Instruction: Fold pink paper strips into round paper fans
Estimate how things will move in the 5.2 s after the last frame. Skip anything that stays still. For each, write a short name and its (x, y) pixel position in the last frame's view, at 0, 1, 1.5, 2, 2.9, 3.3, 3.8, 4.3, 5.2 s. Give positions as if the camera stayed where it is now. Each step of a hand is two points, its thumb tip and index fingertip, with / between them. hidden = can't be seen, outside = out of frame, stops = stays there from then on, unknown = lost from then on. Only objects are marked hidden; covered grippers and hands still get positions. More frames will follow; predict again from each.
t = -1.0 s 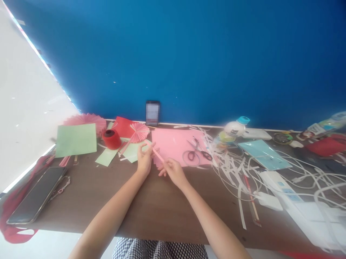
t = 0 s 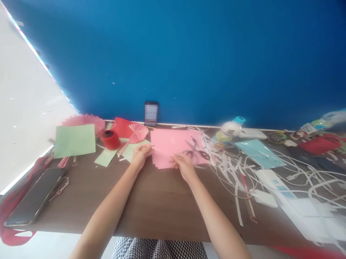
folded pink paper strip: (162, 153) (173, 157) (177, 158) (175, 157) (163, 148) (158, 148) (154, 148) (157, 149) (159, 149)
thin roll of white tape: (190, 157) (190, 157) (189, 157) (188, 157) (182, 148) (170, 151) (167, 152) stops
left hand: (150, 145)/(150, 146) (170, 159)/(169, 165) (172, 160)/(172, 168) (171, 161)/(173, 165) (164, 154)/(167, 153) (160, 150)/(164, 152) (154, 148)/(155, 147) (158, 149)/(160, 150) (161, 152)/(164, 153)
right hand: (174, 155)/(173, 157) (180, 151)/(179, 154) (188, 149)/(184, 152) (193, 149)/(187, 148) (195, 149)/(191, 154) (179, 153)/(182, 150) (173, 157)/(173, 152) (168, 161)/(166, 155) (179, 156)/(174, 150)

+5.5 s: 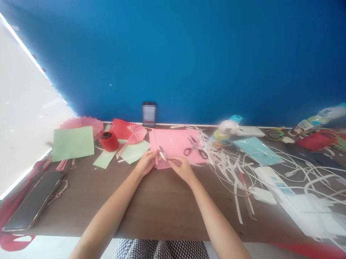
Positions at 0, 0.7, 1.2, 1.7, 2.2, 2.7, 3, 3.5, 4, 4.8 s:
folded pink paper strip: (155, 149) (156, 149) (156, 149) (157, 149) (159, 149) (159, 149) (162, 150) (165, 151) (167, 150) (164, 154)
thin roll of white tape: (163, 154) (164, 154) (164, 155) (164, 155) (165, 156) (167, 159) (170, 162) (176, 164) (183, 171) (183, 174)
left hand: (158, 151)/(161, 151) (158, 151)/(161, 151) (158, 151)/(163, 152) (158, 151)/(162, 151) (160, 153)/(165, 153) (160, 153)/(165, 154) (163, 155)/(167, 156) (163, 154)/(168, 158) (165, 156)/(167, 158) (166, 157)/(168, 157)
right hand: (170, 161)/(166, 159) (169, 161)/(167, 159) (166, 161)/(165, 161) (168, 162)/(166, 160) (168, 159)/(166, 161) (171, 160)/(170, 155) (167, 164)/(164, 162) (179, 155)/(179, 155) (179, 156)/(178, 158) (176, 153)/(176, 155)

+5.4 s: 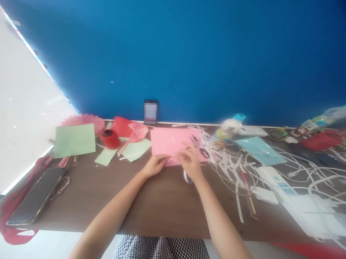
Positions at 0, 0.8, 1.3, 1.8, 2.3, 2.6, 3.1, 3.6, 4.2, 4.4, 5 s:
folded pink paper strip: (171, 157) (170, 154) (170, 152) (170, 151) (171, 153) (171, 153) (171, 153) (170, 150) (163, 144) stops
thin roll of white tape: (188, 176) (185, 174) (185, 172) (187, 172) (189, 172) (190, 172) (191, 173) (190, 171) (177, 157) (177, 157) (182, 153)
left hand: (168, 160)/(173, 158) (165, 155)/(162, 147) (162, 152)/(162, 147) (161, 150)/(163, 148) (164, 153)/(167, 148) (166, 154)/(168, 148) (166, 155)/(169, 149) (162, 153)/(164, 146) (150, 145)/(150, 139) stops
right hand: (178, 155)/(177, 154) (180, 152)/(182, 147) (183, 151)/(187, 146) (179, 154)/(177, 153) (170, 156)/(170, 159) (169, 156)/(171, 158) (169, 155)/(172, 159) (169, 159)/(166, 154) (175, 157)/(173, 152) (173, 158)/(173, 154) (180, 155)/(179, 149)

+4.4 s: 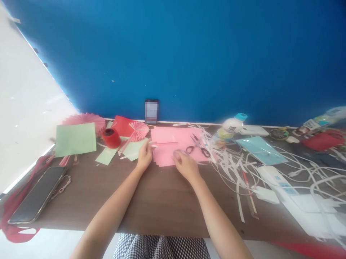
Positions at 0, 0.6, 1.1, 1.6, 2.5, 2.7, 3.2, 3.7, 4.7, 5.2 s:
folded pink paper strip: (164, 142) (164, 141) (168, 143) (168, 145) (170, 147) (170, 148) (168, 149) (161, 151) (154, 150) (156, 151)
thin roll of white tape: (178, 156) (183, 152) (194, 161) (198, 163) (201, 162) (201, 162) (197, 162) (188, 164) (185, 163) (185, 163)
left hand: (151, 144)/(151, 138) (149, 142)/(150, 138) (153, 144)/(154, 140) (153, 144)/(154, 140) (156, 145)/(157, 141) (155, 145)/(157, 141) (162, 148)/(156, 142) (167, 152)/(162, 146) (167, 153)/(167, 151) (170, 155)/(169, 153)
right hand: (174, 157)/(174, 154) (181, 154)/(180, 149) (182, 152)/(185, 152) (181, 152)/(184, 156) (186, 148)/(187, 150) (186, 148)/(187, 151) (183, 149)/(185, 154) (175, 152)/(178, 156) (174, 157)/(175, 157) (172, 157)/(172, 158)

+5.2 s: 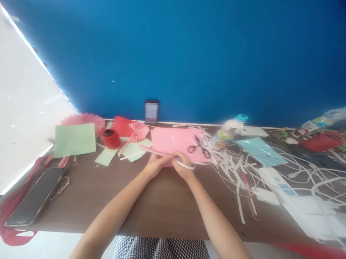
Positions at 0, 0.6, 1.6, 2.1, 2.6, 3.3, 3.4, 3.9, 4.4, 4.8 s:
folded pink paper strip: (156, 152) (150, 156) (141, 154) (155, 156) (151, 157) (153, 155) (154, 155) (151, 155) (153, 155) (170, 150)
thin roll of white tape: (185, 164) (184, 163) (187, 171) (179, 164) (177, 159) (171, 168) (171, 171) (184, 155) stops
left hand: (170, 156)/(169, 154) (168, 156)/(169, 153) (162, 151)/(161, 150) (174, 167)/(174, 164) (169, 160)/(169, 157) (168, 161)/(168, 160) (169, 162)/(169, 161) (168, 158)/(169, 156) (166, 155)/(169, 153) (158, 148)/(159, 148)
right hand: (173, 158)/(172, 158) (172, 155)/(175, 155) (175, 156)/(174, 156) (179, 153)/(185, 147) (173, 157)/(167, 156) (175, 158)/(168, 152) (174, 160)/(165, 154) (184, 152)/(187, 146) (174, 153)/(173, 161) (186, 150)/(185, 156)

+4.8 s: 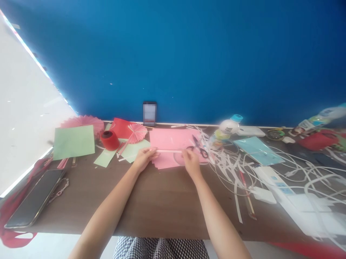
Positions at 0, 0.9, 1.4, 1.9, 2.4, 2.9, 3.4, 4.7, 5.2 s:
left hand: (156, 149)/(157, 149) (162, 154)/(163, 156) (166, 158)/(170, 155) (164, 160)/(169, 153) (164, 162)/(168, 154) (164, 159)/(167, 153) (157, 153)/(161, 151) (163, 156)/(163, 153) (160, 154)/(161, 153)
right hand: (183, 150)/(182, 157) (176, 155)/(175, 152) (168, 158)/(164, 158) (170, 159)/(166, 158) (170, 159)/(166, 159) (170, 156)/(167, 156) (227, 152)/(226, 149) (173, 158)/(168, 155) (170, 158)/(166, 157)

